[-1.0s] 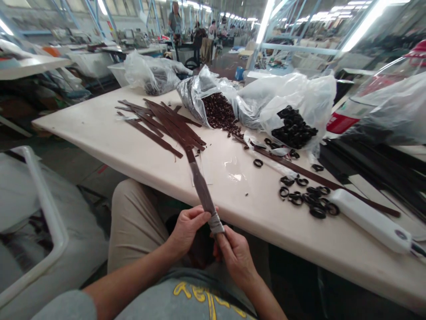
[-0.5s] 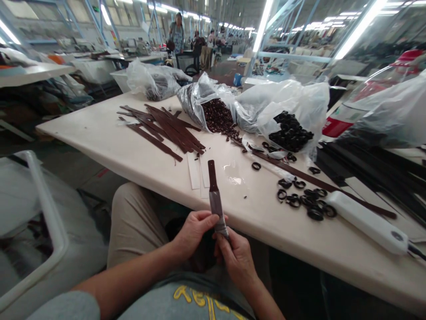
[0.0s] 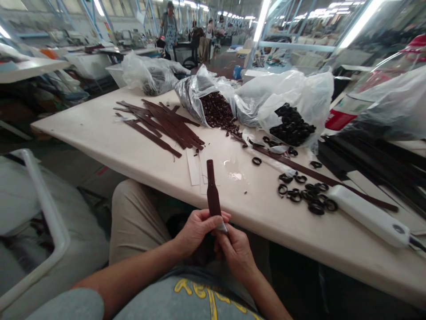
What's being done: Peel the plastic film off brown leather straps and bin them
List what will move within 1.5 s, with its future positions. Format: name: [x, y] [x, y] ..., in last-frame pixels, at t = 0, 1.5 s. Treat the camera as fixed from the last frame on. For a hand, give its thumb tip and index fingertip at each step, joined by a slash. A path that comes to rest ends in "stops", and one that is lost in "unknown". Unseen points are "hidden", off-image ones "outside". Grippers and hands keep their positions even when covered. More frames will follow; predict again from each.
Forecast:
brown leather strap: [214, 204] [209, 192]
left hand: [223, 214]/[226, 215] [213, 209]/[216, 211]
right hand: [216, 229]/[213, 238] [213, 233]/[211, 246]

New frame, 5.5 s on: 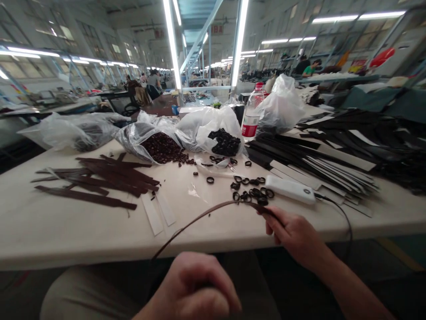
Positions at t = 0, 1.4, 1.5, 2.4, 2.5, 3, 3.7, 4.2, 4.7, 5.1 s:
brown leather strap: [223, 204] [292, 250] [293, 250] [246, 235] [243, 237] [247, 236] [269, 266] [252, 266] [247, 248] [235, 244]
clear plastic sleeve: [222, 172] [222, 172] [218, 168] [230, 228] [230, 235] [237, 245] [217, 200] [225, 198] [234, 207] [220, 214]
right hand: [261, 213]/[257, 219] [273, 223]/[257, 230] [274, 223]/[258, 230] [226, 237]/[229, 246] [223, 239]/[225, 245] [230, 233]/[237, 244] [247, 256]/[242, 272] [235, 261]/[239, 284] [231, 249]/[227, 265] [233, 258]/[230, 275]

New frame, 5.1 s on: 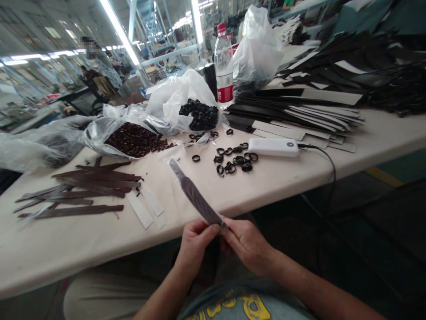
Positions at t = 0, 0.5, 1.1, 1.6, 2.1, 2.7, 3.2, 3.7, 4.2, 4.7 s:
brown leather strap: [214, 219] [203, 225] [198, 219] [194, 224] [188, 225] [191, 232] [191, 228] [218, 240] [208, 236] [209, 234]
clear plastic sleeve: [193, 194] [184, 201] [182, 204] [176, 216] [188, 225] [202, 237] [212, 237] hidden hidden hidden
left hand: [213, 221]/[215, 216] [198, 217]/[199, 206] [196, 217]/[199, 211] [195, 221]/[197, 212] [179, 218]/[181, 207] [186, 223]/[193, 221] [171, 216]/[179, 213] [170, 223]/[172, 220] [198, 230]/[194, 231] [205, 232]/[201, 232]
right hand: [219, 229]/[220, 244] [210, 235]/[213, 249] [210, 234]/[212, 247] [210, 233]/[212, 244] [209, 234]/[213, 245] [206, 255]/[193, 235] [217, 247]/[222, 258] [222, 239]/[232, 256] [202, 243]/[206, 240] [204, 240]/[213, 241]

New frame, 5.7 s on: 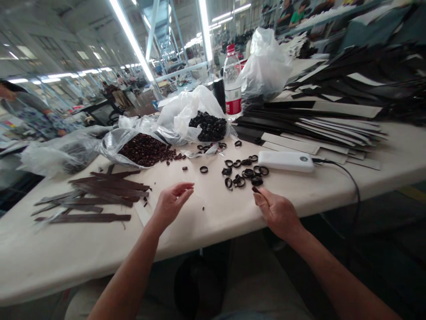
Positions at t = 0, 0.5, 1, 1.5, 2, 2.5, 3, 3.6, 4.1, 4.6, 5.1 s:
brown leather strap: [265, 201] [263, 199] [260, 200] [207, 225] [209, 228] [207, 231] [208, 235] [207, 238] [210, 238] [207, 241] [208, 243]
small brown leather loop: [185, 169] [184, 168] [175, 186] [192, 226] [196, 223] [198, 229] [203, 233] [204, 237] [197, 234] [204, 241] [198, 240]
left hand: [190, 191]/[192, 186] [184, 171]/[188, 168] [176, 187]/[176, 183] [190, 221]/[191, 218] [191, 220]/[190, 217] [195, 226]/[193, 224] [206, 233]/[203, 231] [204, 242]/[202, 230] [194, 237]/[192, 229] [203, 246]/[203, 237] [196, 241]/[197, 233]
right hand: [256, 192]/[254, 198] [256, 193]/[253, 197] [250, 196]/[251, 204] [201, 226]/[210, 231] [204, 231]/[213, 236] [202, 234]/[210, 237] [204, 239]/[210, 240] [203, 242]/[209, 243] [207, 244]/[214, 245] [204, 246]/[207, 249] [207, 250]/[213, 249]

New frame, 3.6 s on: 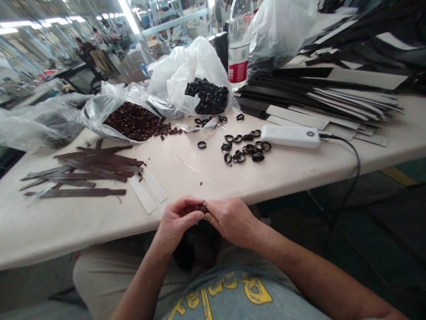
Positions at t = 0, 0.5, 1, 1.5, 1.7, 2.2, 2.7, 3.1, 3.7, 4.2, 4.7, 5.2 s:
brown leather strap: [205, 210] [208, 210] [205, 213] [206, 214] [203, 217] [207, 220] [208, 220] [206, 222] [203, 221] [202, 225] [195, 215] [198, 223]
clear plastic sleeve: hidden hidden hidden hidden hidden hidden hidden hidden hidden hidden [208, 220] [223, 244]
small brown leather loop: [202, 209] [196, 207] [203, 213] [196, 211] [204, 217] [191, 216] [193, 217] [192, 218] [189, 213] [183, 215] [150, 196] [161, 203]
left hand: [203, 213]/[201, 203] [193, 209]/[191, 202] [201, 217]/[201, 209] [194, 213]/[195, 205] [202, 222]/[203, 213] [188, 219]/[187, 209] [192, 223]/[192, 209] [192, 224]/[192, 210] [182, 213]/[189, 203] [196, 226]/[204, 218] [159, 201]/[169, 195] [173, 209]/[183, 204]
right hand: [202, 213]/[207, 215] [205, 215]/[212, 216] [202, 217]/[205, 219] [205, 221]/[211, 220] [200, 223]/[204, 222] [208, 228]/[216, 226] [207, 227]/[214, 229] [205, 229]/[211, 232] [202, 228]/[208, 229] [198, 233]/[194, 232] [208, 223]/[206, 226] [197, 224]/[202, 233]

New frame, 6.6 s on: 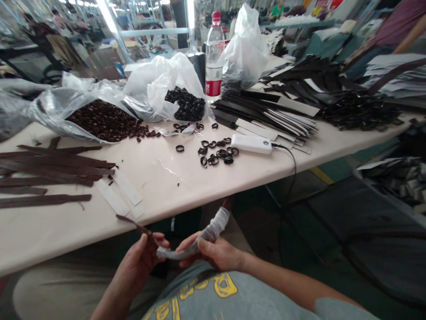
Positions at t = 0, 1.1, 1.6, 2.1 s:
brown leather strap: [190, 252] [179, 202] [183, 221] [186, 236]
clear plastic sleeve: [203, 238] [197, 203] hidden hidden
left hand: [151, 235]/[159, 238] [100, 194]/[131, 186] unknown
right hand: [201, 240]/[182, 247] [209, 216]/[217, 222] unknown

